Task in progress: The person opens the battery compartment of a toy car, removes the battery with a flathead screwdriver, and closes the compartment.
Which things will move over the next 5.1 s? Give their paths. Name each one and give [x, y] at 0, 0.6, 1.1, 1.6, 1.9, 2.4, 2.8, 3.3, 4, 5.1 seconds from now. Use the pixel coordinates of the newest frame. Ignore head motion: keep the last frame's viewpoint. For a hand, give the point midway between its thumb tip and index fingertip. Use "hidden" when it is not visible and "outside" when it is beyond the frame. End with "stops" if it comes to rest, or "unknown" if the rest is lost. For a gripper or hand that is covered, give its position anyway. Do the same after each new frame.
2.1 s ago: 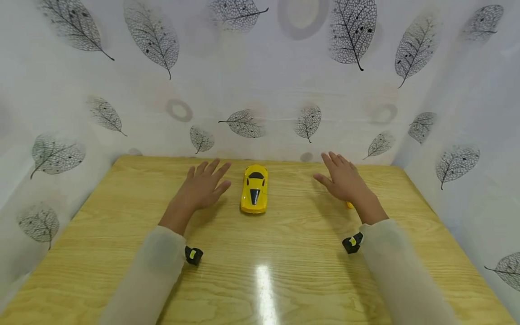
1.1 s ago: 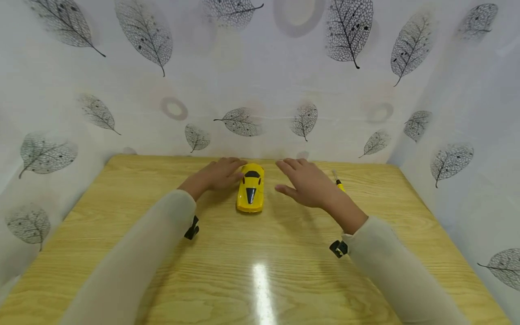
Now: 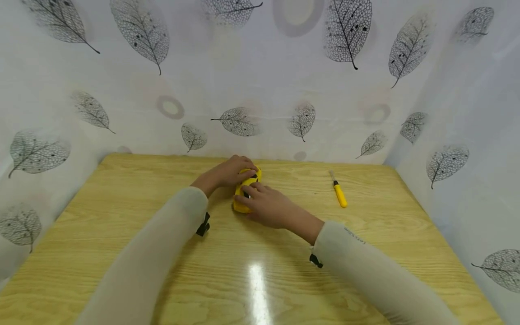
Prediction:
yellow toy car: [247, 189] [248, 189] [252, 190] [254, 190] [254, 190] [257, 191] [260, 192] [264, 195] [268, 200] [271, 215]
left hand: [256, 172] [251, 173] [246, 173] [244, 173] [247, 181] [245, 188] [246, 192] [249, 198] [251, 204] [253, 216]
right hand: [239, 210] [248, 208] [262, 207] [263, 200] [260, 198] [266, 197] [272, 196] [280, 195] [283, 203] [287, 218]

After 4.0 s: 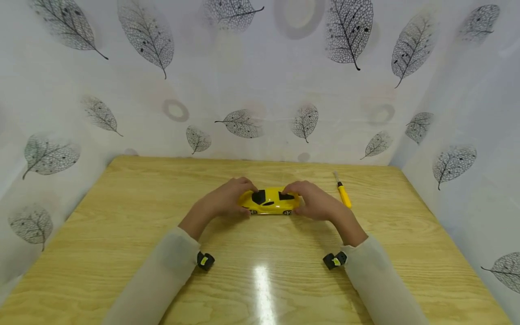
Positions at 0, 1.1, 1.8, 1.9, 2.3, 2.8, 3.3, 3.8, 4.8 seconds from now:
yellow toy car: [271, 201] [274, 216] [273, 215] [272, 215] [272, 215] [271, 214] [271, 215] [269, 214] [270, 211]
left hand: [254, 205] [255, 216] [255, 217] [253, 216] [252, 215] [251, 218] [251, 218] [249, 216] [247, 213]
right hand: [286, 204] [289, 219] [288, 219] [288, 219] [288, 219] [288, 218] [291, 216] [292, 214] [292, 212]

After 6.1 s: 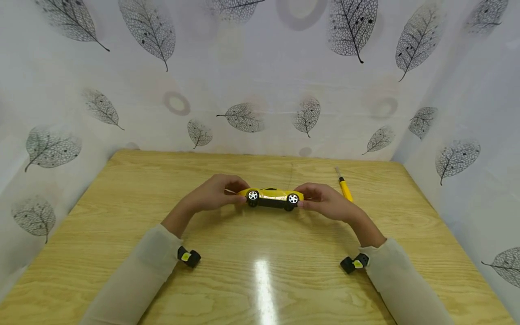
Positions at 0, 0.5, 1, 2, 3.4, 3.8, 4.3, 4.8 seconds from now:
yellow toy car: [271, 199] [272, 200] [270, 200] [268, 198] [262, 193] stops
left hand: [247, 196] [247, 196] [245, 195] [242, 194] [237, 182] [238, 183] [237, 183] [236, 179]
right hand: [295, 201] [296, 199] [296, 197] [294, 194] [287, 186] [287, 188] [289, 192] [291, 191]

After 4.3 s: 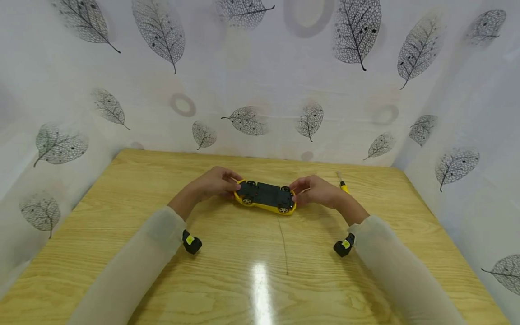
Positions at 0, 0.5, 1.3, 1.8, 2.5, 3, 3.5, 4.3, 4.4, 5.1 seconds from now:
left hand: [241, 184] [240, 180] [251, 200] [248, 196] [249, 190] [250, 192] [253, 195] [255, 190] [255, 186] [250, 186]
right hand: [291, 195] [293, 193] [284, 201] [284, 208] [276, 216] [276, 216] [272, 217] [266, 220] stops

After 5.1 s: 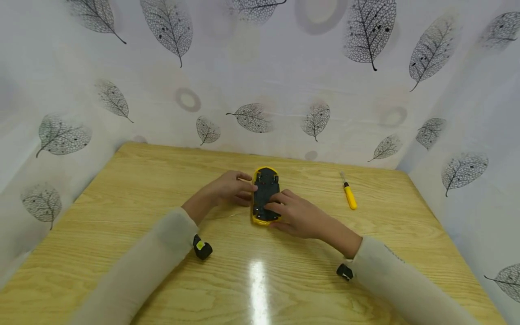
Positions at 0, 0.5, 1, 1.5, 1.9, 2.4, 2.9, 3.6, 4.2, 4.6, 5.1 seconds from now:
right hand: [267, 219] [266, 219] [267, 219] [271, 203] [274, 190] [274, 188] [273, 191] stops

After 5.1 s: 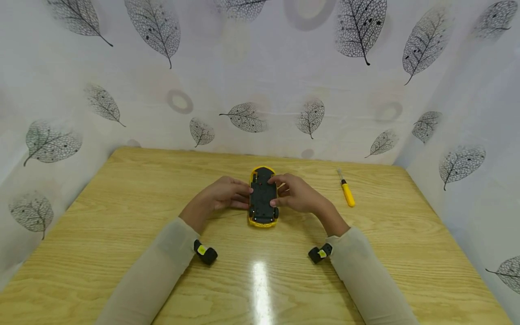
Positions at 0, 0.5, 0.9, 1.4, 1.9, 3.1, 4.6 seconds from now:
right hand: [269, 193] [269, 193] [269, 194] [269, 194] [269, 194] [270, 189] [275, 183]

